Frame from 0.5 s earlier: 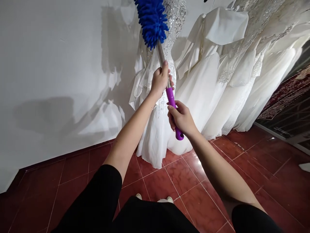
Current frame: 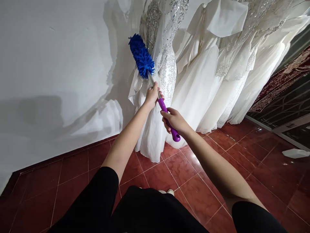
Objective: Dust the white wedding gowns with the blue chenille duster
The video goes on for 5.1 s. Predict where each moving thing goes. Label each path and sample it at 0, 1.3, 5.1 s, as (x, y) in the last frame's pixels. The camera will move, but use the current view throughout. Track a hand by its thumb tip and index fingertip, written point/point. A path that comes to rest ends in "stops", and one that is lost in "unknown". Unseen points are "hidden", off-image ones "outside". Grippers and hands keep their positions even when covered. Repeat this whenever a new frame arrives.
blue chenille duster with purple handle: (151, 79) (140, 112) (145, 140)
left hand: (157, 80)/(159, 88) (143, 112)/(146, 115) unknown
right hand: (159, 112)/(164, 114) (148, 132)/(151, 133) (163, 163)/(164, 165)

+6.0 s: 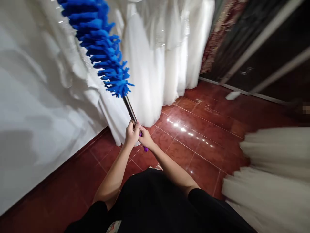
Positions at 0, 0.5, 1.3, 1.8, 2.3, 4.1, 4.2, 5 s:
blue chenille duster with purple handle: (126, 99) (223, 139) hidden hidden hidden hidden hidden hidden
left hand: (139, 121)/(140, 122) (165, 167)/(163, 168) outside unknown
right hand: (135, 134)/(136, 131) (182, 149)/(180, 151) outside unknown

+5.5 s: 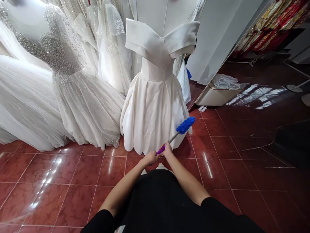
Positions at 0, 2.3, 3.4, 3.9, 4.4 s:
blue chenille duster with purple handle: (176, 135) (192, 141) (146, 156) (140, 110) (136, 143)
left hand: (161, 154)/(158, 158) (156, 169)/(156, 170) (120, 167)/(119, 167) (107, 148)/(107, 150) (101, 160)/(100, 162)
right hand: (167, 137)/(166, 142) (162, 151)/(163, 154) (130, 157)/(130, 158) (116, 133)/(116, 134) (114, 150)/(112, 150)

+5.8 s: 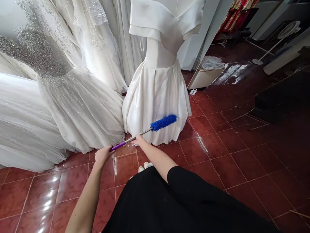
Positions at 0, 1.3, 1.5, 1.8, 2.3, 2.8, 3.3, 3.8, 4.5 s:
blue chenille duster with purple handle: (148, 130) (132, 135) (137, 128) (136, 97) (133, 133) (142, 102) (138, 101) (135, 107) (135, 116)
left hand: (116, 149)/(112, 152) (103, 141)/(101, 142) (100, 139)/(97, 141) (101, 131)/(99, 134) (104, 130)/(100, 129) (116, 121)/(114, 122) (112, 123)/(111, 124) (108, 125)/(110, 125) (115, 119)/(114, 122)
right hand: (134, 135)/(133, 133) (124, 133)/(124, 133) (124, 130)/(124, 129) (118, 109)/(119, 110) (127, 127)/(125, 126) (130, 108)/(129, 108) (136, 105)/(134, 104) (129, 110)/(130, 110) (134, 115)/(133, 113)

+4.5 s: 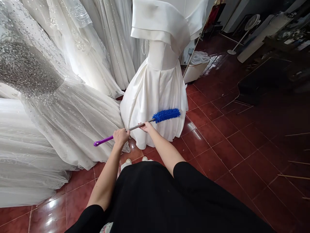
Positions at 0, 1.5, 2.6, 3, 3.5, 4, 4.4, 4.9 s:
blue chenille duster with purple handle: (147, 122) (132, 122) (146, 103) (148, 98) (133, 109) (143, 102) (138, 87) (159, 57)
left hand: (128, 130)/(126, 133) (116, 123)/(112, 122) (117, 130)/(114, 135) (120, 129)/(116, 134) (130, 118)/(126, 124) (139, 113)/(137, 120) (138, 97)/(141, 106) (168, 67)/(169, 75)
right hand: (144, 122)/(144, 120) (137, 119)/(136, 119) (150, 106)/(146, 110) (165, 71)/(164, 74) (136, 90)/(139, 90) (151, 72)/(154, 72) (138, 97)/(139, 96) (170, 80)/(173, 90)

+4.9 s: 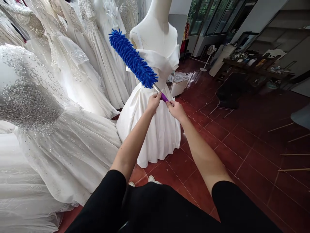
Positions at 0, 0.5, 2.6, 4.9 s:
blue chenille duster with purple handle: (154, 85) (156, 106) (138, 142) (130, 138)
left hand: (162, 91)/(164, 97) (165, 107)/(165, 111) (142, 142)/(143, 142) unknown
right hand: (165, 101)/(169, 108) (168, 115)/(172, 119) (144, 151)/(147, 154) (142, 145)/(145, 146)

